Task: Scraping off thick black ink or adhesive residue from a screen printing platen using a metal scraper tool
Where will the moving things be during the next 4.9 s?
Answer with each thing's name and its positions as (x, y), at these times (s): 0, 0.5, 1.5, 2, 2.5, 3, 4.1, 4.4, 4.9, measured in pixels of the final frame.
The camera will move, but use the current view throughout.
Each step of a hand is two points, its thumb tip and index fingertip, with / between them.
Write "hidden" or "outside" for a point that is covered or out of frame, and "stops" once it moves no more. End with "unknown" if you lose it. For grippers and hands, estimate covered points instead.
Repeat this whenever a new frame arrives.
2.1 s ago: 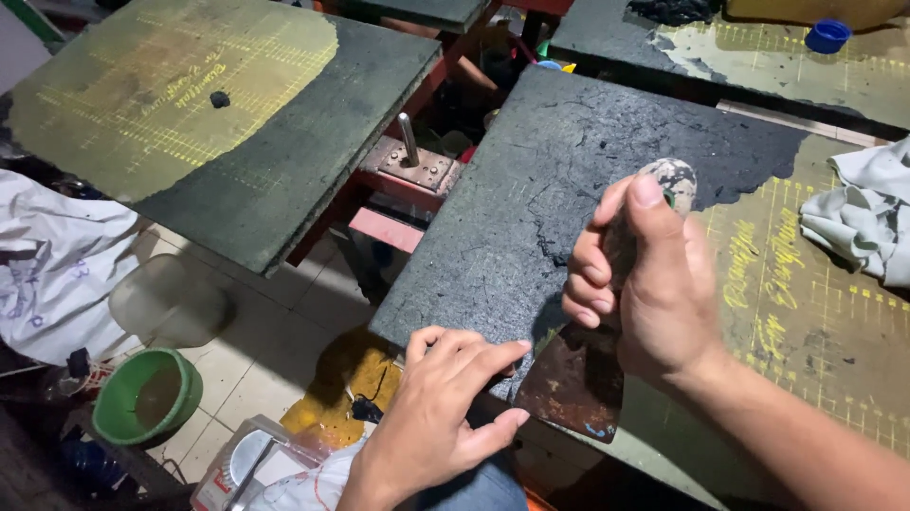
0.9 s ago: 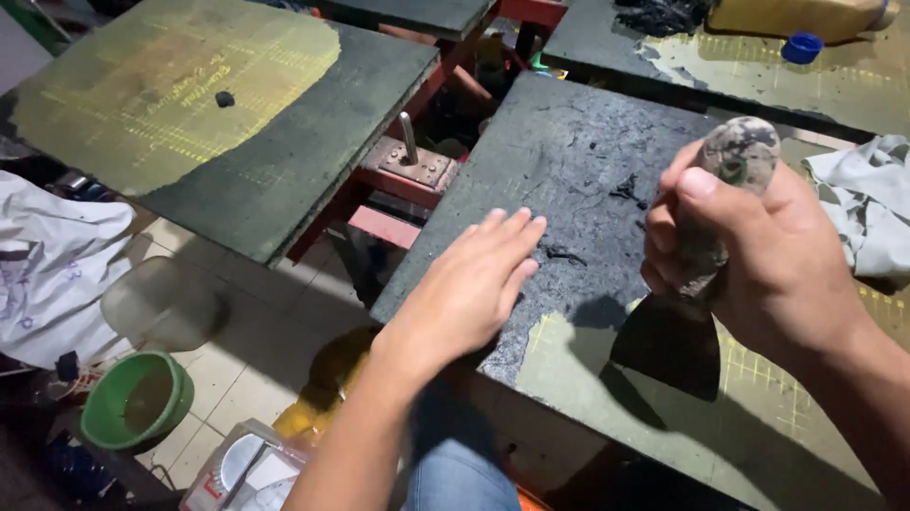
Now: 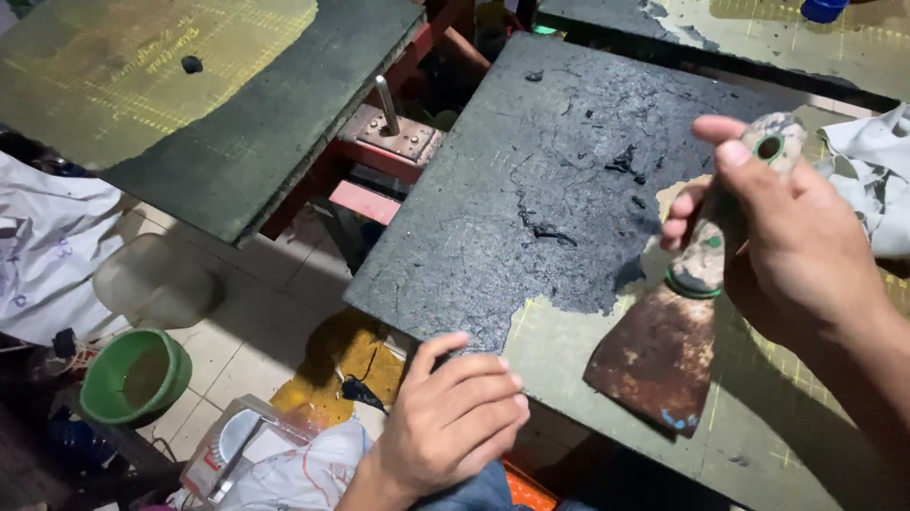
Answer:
rusty metal scraper with paint-crusted green handle: (698, 273) (527, 259) (491, 258) (497, 279) (480, 261) (496, 244) (519, 234) (538, 243) (556, 256)
left hand: (527, 413)/(520, 412) (515, 341)/(491, 308) (487, 331)/(456, 334) (503, 315)/(470, 322) (509, 324)/(455, 338) (448, 308)/(455, 317) (463, 330)/(474, 321) (481, 344)/(487, 334) (485, 366)/(503, 347)
right hand: (729, 150)/(699, 127) (520, 91)/(485, 131) (453, 105)/(447, 150) (470, 132)/(449, 171) (450, 168)/(425, 158) (472, 124)/(458, 140) (476, 253)/(532, 265) (495, 263)/(548, 279) (513, 275)/(572, 291)

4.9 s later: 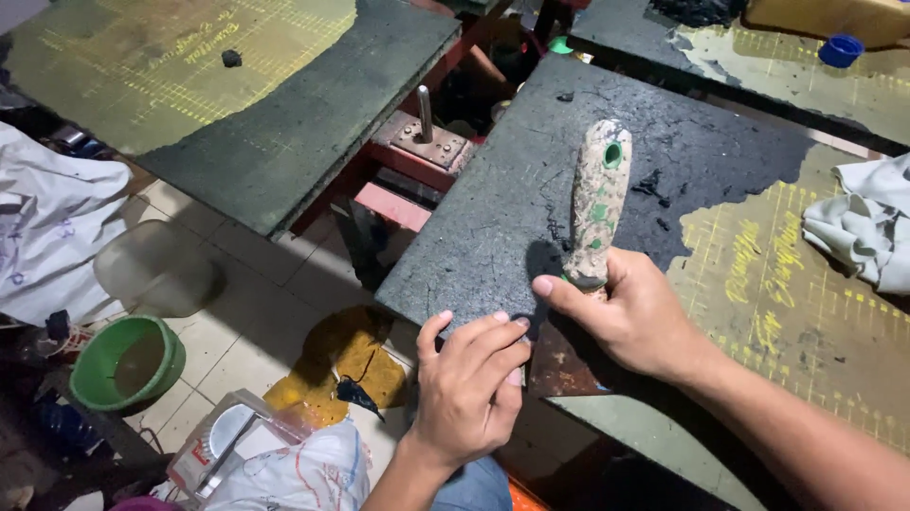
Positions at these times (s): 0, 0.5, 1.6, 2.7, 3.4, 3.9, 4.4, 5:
rusty metal scraper with paint-crusted green handle: (586, 270) (590, 267) (584, 269) (590, 267) (590, 264) (581, 277) (644, 214) (618, 254)
left hand: (515, 371)/(530, 354) (531, 372)/(532, 355) (534, 364)/(534, 353) (525, 349)/(531, 329) (516, 348)/(531, 327) (515, 347)/(529, 332) (538, 408)/(536, 389) (538, 386)/(532, 388)
right hand: (542, 285)/(600, 303) (545, 281)/(596, 305) (541, 281)/(586, 302) (545, 275)/(581, 302) (545, 276)/(590, 302) (539, 297)/(587, 316) (592, 224)/(645, 256) (571, 265)/(630, 285)

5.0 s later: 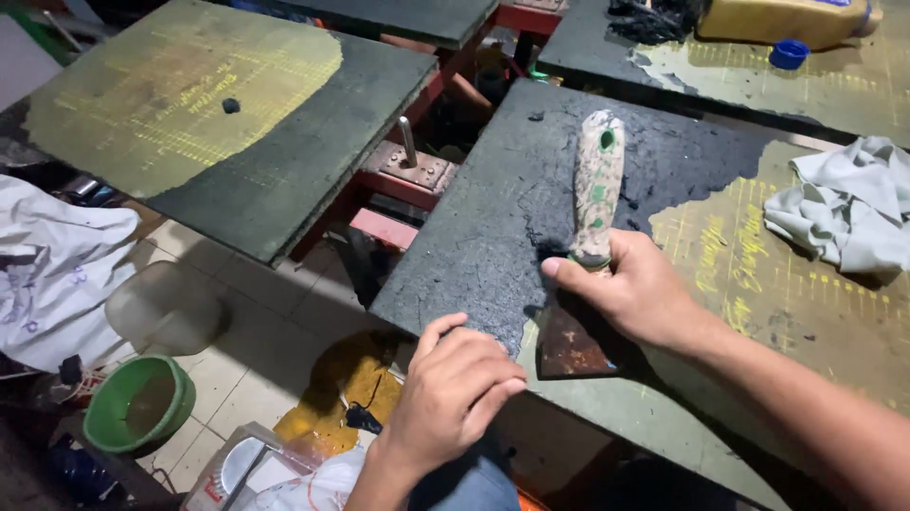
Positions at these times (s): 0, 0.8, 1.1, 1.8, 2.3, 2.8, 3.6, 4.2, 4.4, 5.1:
rusty metal scraper with paint-crusted green handle: (590, 253) (624, 251) (616, 251) (545, 275) (531, 279) (526, 283) (550, 290) (550, 286) (549, 292) (584, 248)
left hand: (522, 378)/(518, 381) (526, 288)/(527, 273) (520, 345)/(545, 324) (526, 368)/(512, 367) (523, 368)/(503, 376) (526, 379)/(506, 386) (550, 390)/(528, 395) (548, 390)/(529, 395) (544, 388)/(521, 397) (570, 418)/(556, 406)
right hand: (549, 266)/(603, 280) (588, 250)/(623, 285) (575, 257)/(612, 284) (505, 294)/(548, 303) (495, 297)/(548, 296) (492, 307)/(544, 299) (517, 310)/(568, 306) (516, 310)/(571, 306) (514, 312)/(563, 308) (551, 255)/(593, 272)

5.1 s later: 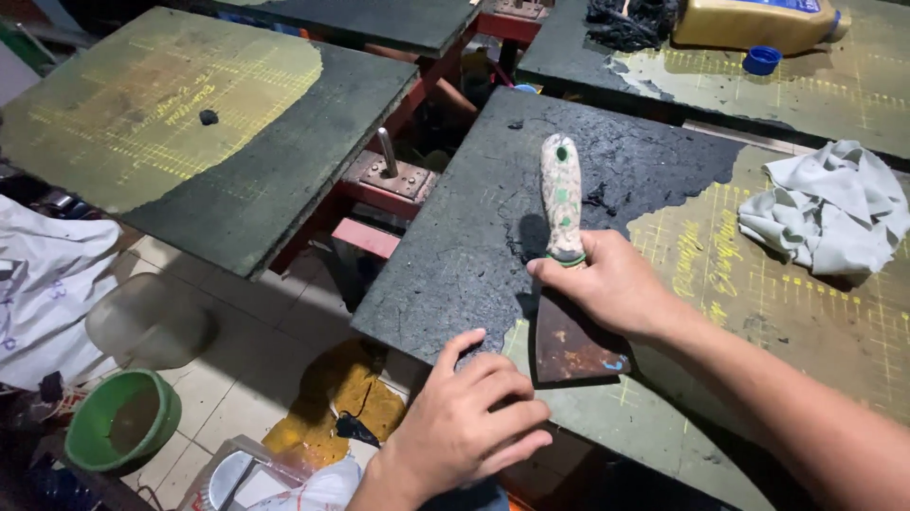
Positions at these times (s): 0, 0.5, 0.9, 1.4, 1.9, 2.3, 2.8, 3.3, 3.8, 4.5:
rusty metal scraper with paint-crusted green handle: (566, 257) (570, 263) (585, 270) (573, 278) (561, 287) (580, 347) (621, 388) (629, 396) (633, 404) (602, 401)
left hand: (553, 430)/(539, 418) (555, 427)/(554, 422) (479, 337)/(495, 300) (479, 328)/(486, 319) (539, 416)/(541, 364) (493, 397)/(515, 385) (449, 352)/(479, 334) (519, 381)/(515, 334) (501, 344)/(517, 318) (503, 346)/(517, 315)
right hand: (533, 265)/(575, 280) (537, 272)/(581, 288) (551, 278)/(598, 297) (536, 285)/(582, 307) (541, 272)/(546, 244) (644, 354)/(674, 330) (682, 422)/(645, 361) (682, 442)/(644, 382) (663, 472)/(617, 388) (681, 439)/(618, 375)

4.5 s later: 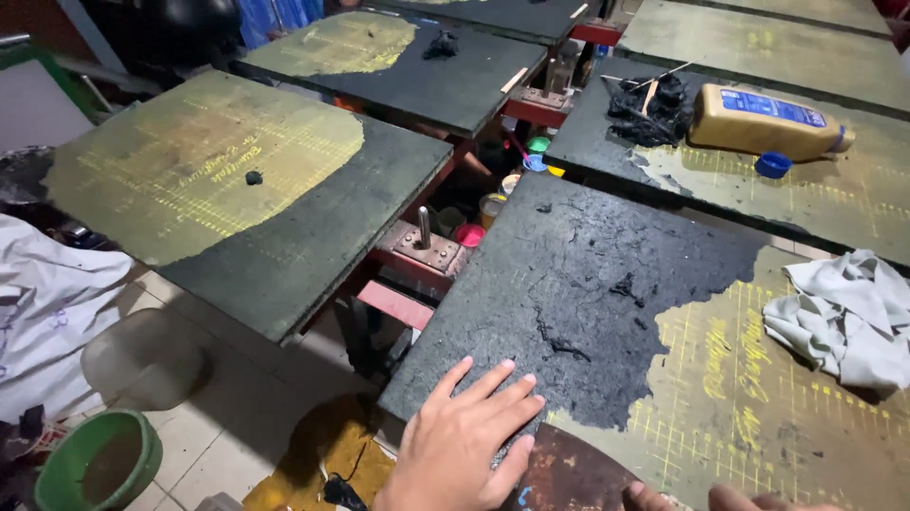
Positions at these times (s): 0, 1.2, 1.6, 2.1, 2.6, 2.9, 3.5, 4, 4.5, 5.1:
rusty metal scraper with paint-crusted green handle: (623, 497) outside outside outside outside outside outside (646, 505) (643, 500) (642, 485)
left hand: (529, 437)/(542, 402) (517, 438)/(527, 411) (519, 437)/(532, 416) (519, 443)/(533, 423) (519, 442)/(533, 423) (522, 435)/(535, 412) (523, 426)/(532, 389) (511, 425)/(531, 389) (521, 428)/(532, 389) (506, 420)/(527, 387)
right hand: outside/(639, 469) outside outside outside/(622, 504) outside/(612, 508) outside/(586, 491) outside outside/(604, 493) outside/(620, 505) outside/(601, 459)

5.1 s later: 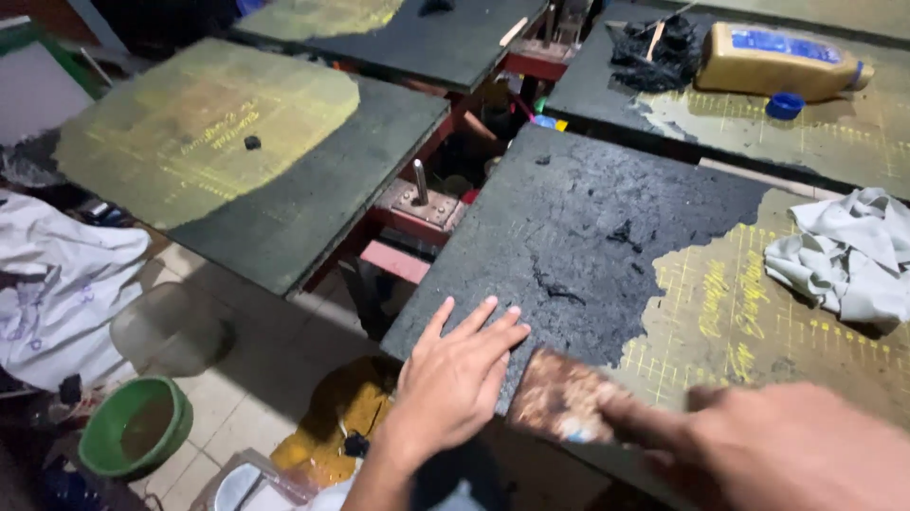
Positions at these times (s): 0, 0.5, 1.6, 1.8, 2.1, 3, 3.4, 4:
rusty metal scraper with paint-crusted green handle: (636, 416) (647, 446) (664, 412) (687, 389) (660, 409) (643, 449) (676, 403) (662, 454)
left hand: (505, 360)/(525, 330) (522, 369)/(529, 327) (515, 361)/(524, 325) (513, 361)/(525, 327) (512, 360)/(524, 330) (521, 371)/(530, 334) (529, 384)/(529, 330) (519, 374)/(531, 333)
right hand: (647, 462)/(597, 395) (665, 489)/(606, 425) (697, 456)/(676, 414) (708, 414)/(675, 368) (700, 448)/(634, 372) (645, 484)/(596, 423) (704, 418)/(630, 366) (672, 446)/(613, 396)

